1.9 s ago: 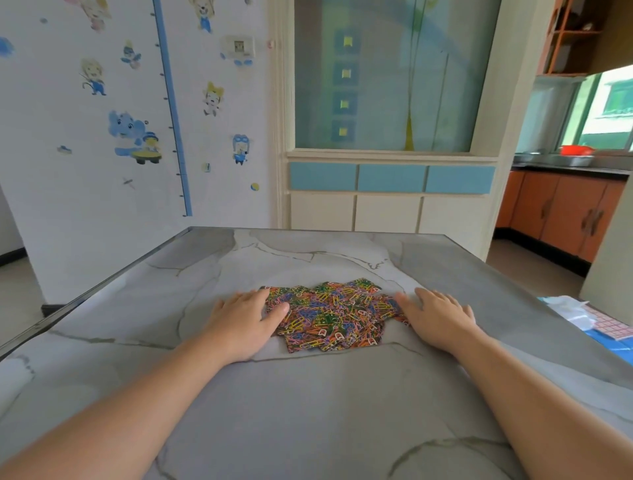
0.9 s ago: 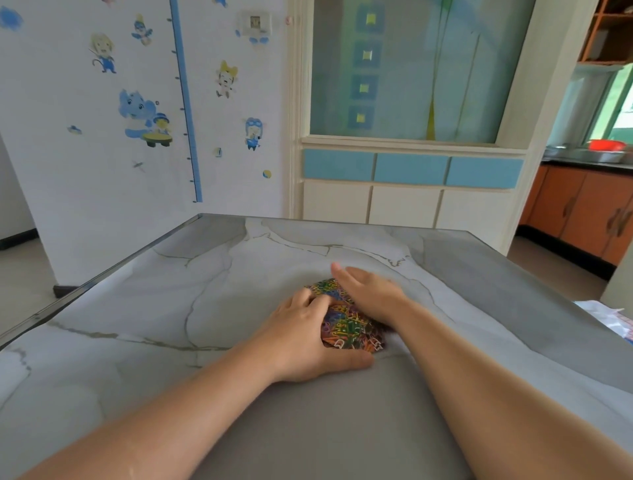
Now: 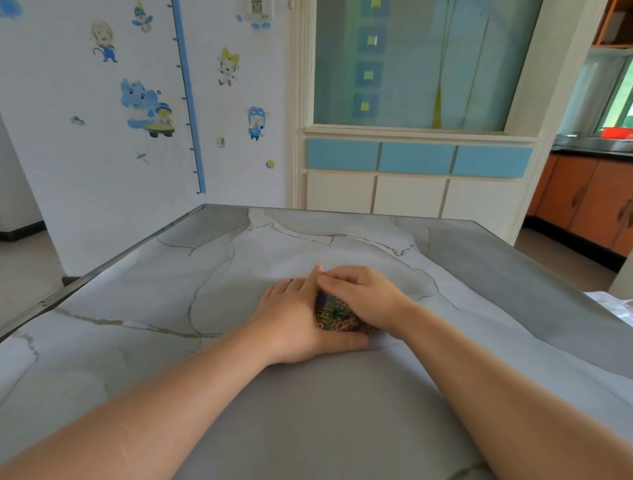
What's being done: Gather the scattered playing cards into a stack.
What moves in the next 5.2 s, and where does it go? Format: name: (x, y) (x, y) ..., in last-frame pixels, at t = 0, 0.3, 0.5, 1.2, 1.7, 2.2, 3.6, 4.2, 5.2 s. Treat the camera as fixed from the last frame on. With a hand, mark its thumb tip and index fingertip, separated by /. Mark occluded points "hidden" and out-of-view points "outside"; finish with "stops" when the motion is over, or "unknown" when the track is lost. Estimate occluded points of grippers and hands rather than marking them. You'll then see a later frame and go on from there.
deck of playing cards with paperclip-pattern backs: (336, 313) (347, 306) (345, 308) (337, 300) (373, 272) (379, 270) (333, 261) (328, 269) (329, 284)
left hand: (367, 341)/(322, 265) (364, 337)/(336, 273) (365, 346)/(339, 276) (363, 337)/(324, 263) (293, 269)/(275, 258) (329, 332)/(337, 292) (330, 278)/(321, 239) (339, 256)/(333, 232) (322, 244)/(327, 248)
right hand: (316, 277)/(314, 292) (380, 262)/(388, 271) (369, 259)/(375, 269) (321, 307)/(315, 298) (380, 279)/(376, 261) (387, 277)/(376, 261) (338, 292)/(350, 251) (323, 298)/(343, 232) (325, 303)/(339, 250)

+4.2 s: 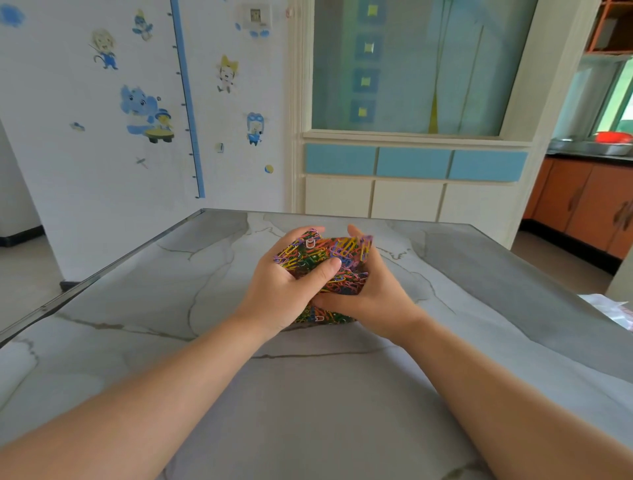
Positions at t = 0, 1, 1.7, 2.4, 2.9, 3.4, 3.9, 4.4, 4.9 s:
deck of playing cards with paperclip-pattern backs: (325, 272) (326, 287) (324, 283) (321, 281) (324, 279) (306, 286) (312, 287) (309, 288) (317, 295)
left hand: (335, 259)/(329, 236) (319, 248)/(324, 251) (302, 244)/(316, 263) (289, 267)/(302, 246) (325, 249)/(313, 229) (302, 255)/(292, 262) (283, 247)/(302, 256) (268, 250)/(274, 234) (301, 260)/(315, 259)
right hand: (321, 301)/(339, 235) (322, 306)/(336, 254) (329, 301)/(321, 268) (325, 298)/(320, 273) (317, 299)/(316, 253) (309, 309)/(302, 266) (315, 308)/(319, 242) (314, 303)/(317, 254) (317, 302)/(314, 261)

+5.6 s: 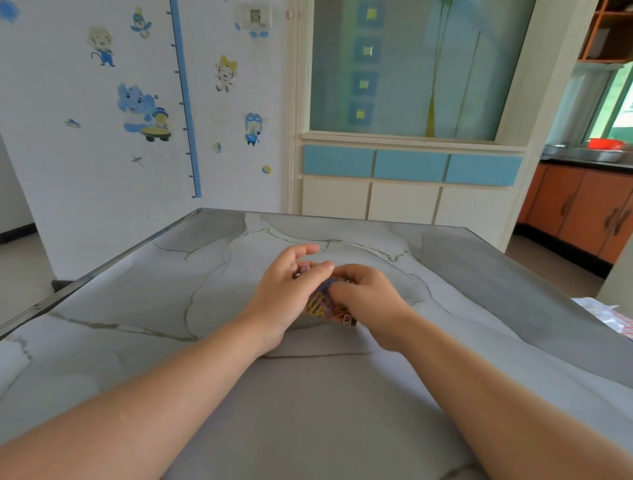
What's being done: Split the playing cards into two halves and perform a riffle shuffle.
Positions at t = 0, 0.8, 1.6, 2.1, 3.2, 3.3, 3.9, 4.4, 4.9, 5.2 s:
deck of playing cards with paperclip-pattern backs: (324, 297) (333, 287) (328, 286) (329, 285) (341, 261) (342, 261) (345, 273) (335, 295) stops
left hand: (330, 264)/(323, 248) (365, 283)/(343, 223) (362, 310)/(336, 223) (365, 305)/(334, 218) (308, 265)/(296, 267) (315, 265)/(294, 274) (291, 246)/(286, 253) (319, 272)/(301, 292) (313, 272)/(299, 295) (309, 273)/(300, 298)
right hand: (335, 294)/(317, 286) (329, 293)/(312, 284) (325, 259)/(308, 283) (325, 264)/(313, 287) (362, 235)/(333, 257) (360, 236)/(329, 258) (354, 248)/(326, 275) (344, 268)/(357, 288) (347, 266)/(381, 292) (345, 265)/(379, 298)

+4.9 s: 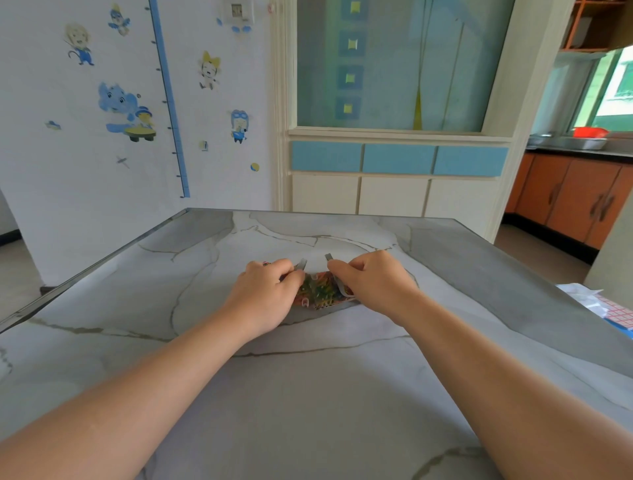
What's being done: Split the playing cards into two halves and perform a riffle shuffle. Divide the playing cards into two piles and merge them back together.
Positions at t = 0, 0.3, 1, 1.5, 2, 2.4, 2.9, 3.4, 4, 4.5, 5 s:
deck of playing cards with paperclip-pattern backs: (318, 289) (318, 289) (310, 278) (313, 284) (312, 289) (315, 281) (311, 286) (314, 280) (310, 290) (322, 290) (358, 276)
left hand: (299, 268)/(285, 292) (295, 269)/(286, 295) (309, 281)/(274, 238) (313, 271)/(307, 266) (302, 285)/(295, 251) (308, 264)/(309, 258) (300, 256)/(304, 258) (286, 245)/(297, 258) (295, 254)/(312, 259) (304, 260)/(303, 275) (297, 269)/(292, 257)
right hand: (333, 261)/(367, 285) (331, 260)/(365, 291) (312, 285)/(340, 241) (311, 282)/(301, 266) (310, 301)/(317, 270) (305, 307)/(318, 255) (290, 302)/(307, 237) (309, 283)/(320, 255) (301, 303)/(290, 236) (312, 317)/(313, 285) (349, 276)/(353, 281)

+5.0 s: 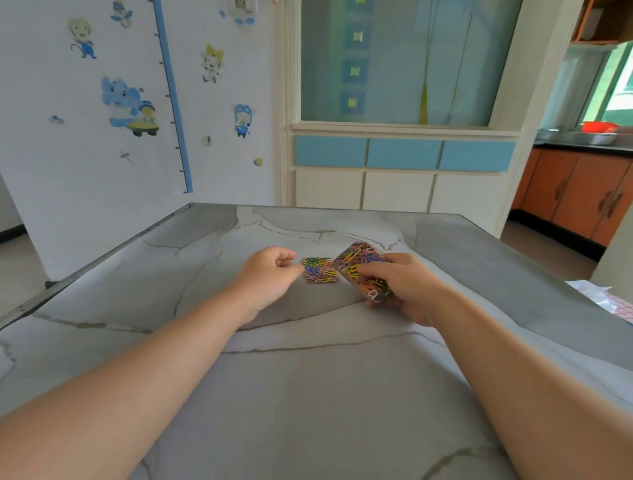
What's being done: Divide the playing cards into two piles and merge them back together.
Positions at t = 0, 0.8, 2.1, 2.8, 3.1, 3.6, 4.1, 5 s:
deck of playing cards with paperclip-pattern backs: (363, 271) (366, 265) (350, 268) (328, 281) (331, 276) (300, 247) (299, 252) (320, 271)
left hand: (302, 264)/(295, 252) (338, 290)/(307, 271) (320, 257)/(344, 254) (308, 253)/(306, 235) (322, 234)/(323, 239) (312, 224)/(279, 209) (289, 214)/(294, 230) (310, 235)/(346, 264)
right hand: (354, 271)/(358, 276) (360, 264)/(359, 265) (347, 278)/(356, 253) (322, 290)/(328, 270) (334, 278)/(333, 276) (324, 249)/(322, 264) (303, 276)/(318, 248) (299, 303)/(326, 268)

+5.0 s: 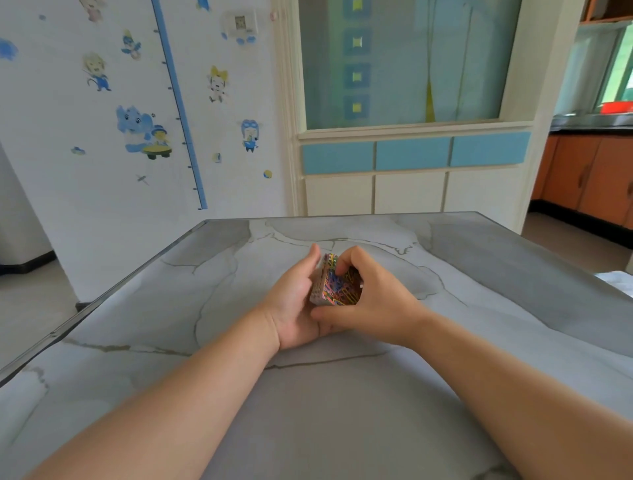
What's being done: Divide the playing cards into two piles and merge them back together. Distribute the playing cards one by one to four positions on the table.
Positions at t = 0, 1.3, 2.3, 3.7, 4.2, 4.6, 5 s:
deck of playing cards with paperclip-pattern backs: (334, 282) (324, 289) (325, 297) (310, 312) (300, 315) stops
playing card with paperclip-pattern back: hidden hidden hidden (317, 301) (303, 276) (349, 276) (461, 290)
left hand: (323, 246)/(361, 273) (317, 253)/(345, 261) (328, 296)/(348, 290) (320, 322)/(336, 307) (322, 315)/(336, 298) (320, 318)/(337, 304) (312, 314)/(328, 303)
right hand: (315, 316)/(340, 278) (442, 238)/(391, 248) (314, 335)/(328, 285) (361, 280)/(371, 303) (310, 325)/(333, 305) (357, 278)/(361, 302) (468, 284)/(502, 299)

